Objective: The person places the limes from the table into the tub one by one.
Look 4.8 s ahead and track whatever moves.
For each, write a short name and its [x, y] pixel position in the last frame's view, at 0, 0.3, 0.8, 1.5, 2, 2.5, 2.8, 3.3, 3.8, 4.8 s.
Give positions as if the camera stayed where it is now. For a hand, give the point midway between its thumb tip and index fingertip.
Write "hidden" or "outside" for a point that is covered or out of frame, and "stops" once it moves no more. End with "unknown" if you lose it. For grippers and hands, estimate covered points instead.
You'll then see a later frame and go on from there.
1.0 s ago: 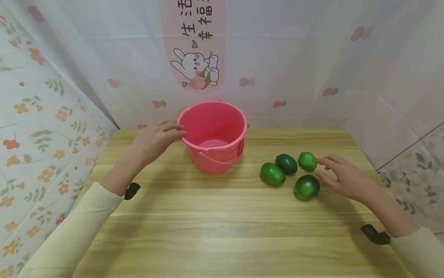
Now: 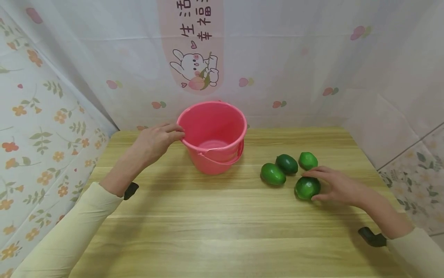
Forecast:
large green lime: [307, 188] [307, 187] [309, 184] [313, 173] [312, 166] [307, 158] [303, 154] [298, 145] [289, 134] [274, 120]
right hand: [310, 189] [309, 189] [312, 185] [316, 175] [316, 168] [310, 160] [306, 156] [301, 147] [292, 135] [276, 120]

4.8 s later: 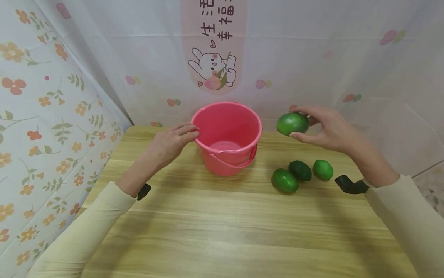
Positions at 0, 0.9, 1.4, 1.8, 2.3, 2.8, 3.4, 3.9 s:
large green lime: [292, 124] [277, 118] [258, 117] [245, 117] [236, 121] [233, 130] [235, 128] [237, 146]
right hand: [294, 125] [279, 119] [259, 120] [243, 117] [237, 124] [236, 132] [238, 130] [243, 136]

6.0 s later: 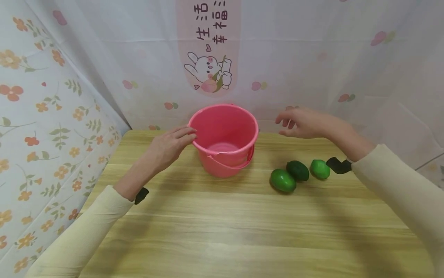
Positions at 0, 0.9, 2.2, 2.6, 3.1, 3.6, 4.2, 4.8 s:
right hand: [282, 130] [303, 137] [326, 151] [327, 157] [325, 161] [320, 167] stops

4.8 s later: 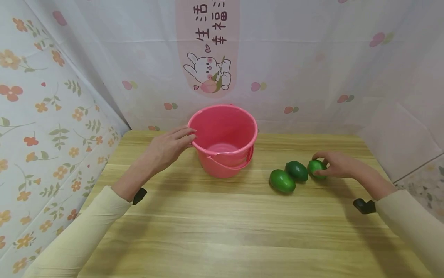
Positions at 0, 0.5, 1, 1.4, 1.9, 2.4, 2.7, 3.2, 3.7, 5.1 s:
small bright green lime: [317, 169] [319, 165] [322, 160] [322, 157] [323, 153] [321, 148] [319, 145] [316, 146] [317, 147] [313, 140]
right hand: [317, 169] [318, 165] [322, 161] [321, 157] [322, 152] [321, 149] [318, 146] [315, 146] [316, 149] [313, 141]

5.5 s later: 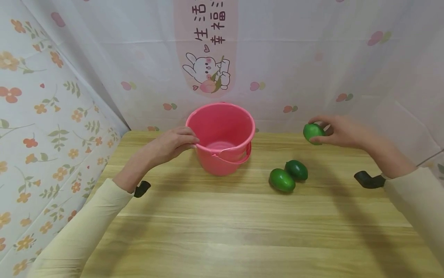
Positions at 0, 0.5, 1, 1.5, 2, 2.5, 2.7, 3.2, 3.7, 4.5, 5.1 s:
small bright green lime: [314, 134] [310, 132] [307, 130] [306, 128] [301, 127] [294, 125] [289, 124] [281, 122] [274, 121] [264, 115] [255, 114]
right hand: [313, 134] [310, 132] [308, 131] [306, 129] [302, 128] [294, 125] [289, 123] [283, 122] [275, 121] [266, 116] [256, 116]

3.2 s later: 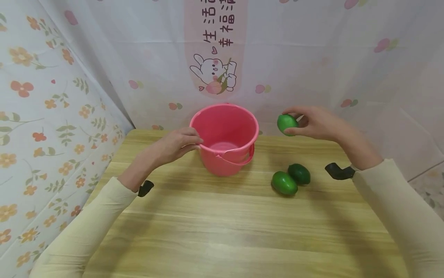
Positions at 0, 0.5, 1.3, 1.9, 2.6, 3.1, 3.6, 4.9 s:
small bright green lime: [287, 124] [280, 123] [271, 117] [262, 115] [246, 115] [239, 119] [235, 144] [235, 144]
right hand: [288, 125] [280, 123] [271, 118] [262, 117] [243, 118] [237, 122] [237, 120] [272, 115]

